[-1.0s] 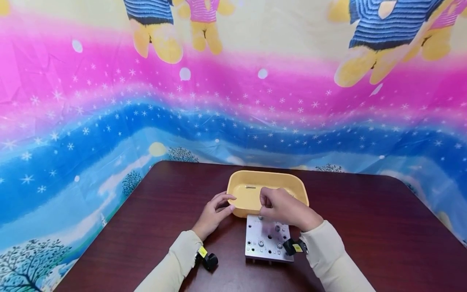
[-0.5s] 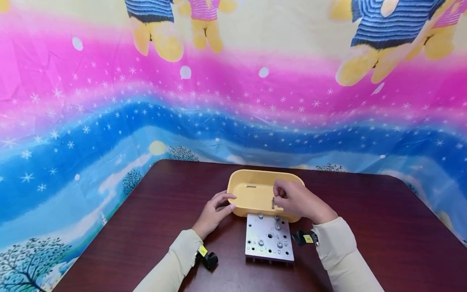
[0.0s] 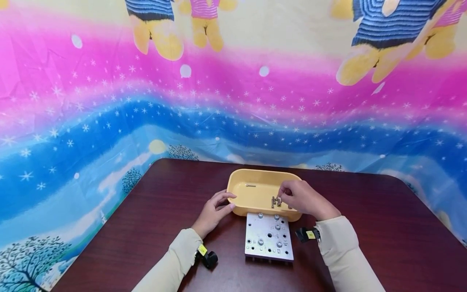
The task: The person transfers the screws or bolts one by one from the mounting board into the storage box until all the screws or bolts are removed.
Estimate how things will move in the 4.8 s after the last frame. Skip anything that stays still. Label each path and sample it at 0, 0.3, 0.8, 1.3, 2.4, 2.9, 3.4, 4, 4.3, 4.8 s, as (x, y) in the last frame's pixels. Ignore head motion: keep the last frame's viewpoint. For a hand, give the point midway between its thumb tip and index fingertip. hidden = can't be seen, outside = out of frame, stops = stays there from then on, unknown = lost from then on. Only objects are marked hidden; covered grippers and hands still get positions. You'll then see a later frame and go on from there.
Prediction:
small metal screw: (279, 200) (279, 200) (280, 201) (279, 200) (281, 200) (293, 202) stops
right hand: (283, 198) (283, 198) (286, 201) (283, 201) (283, 198) (304, 191) (314, 198) (310, 203) stops

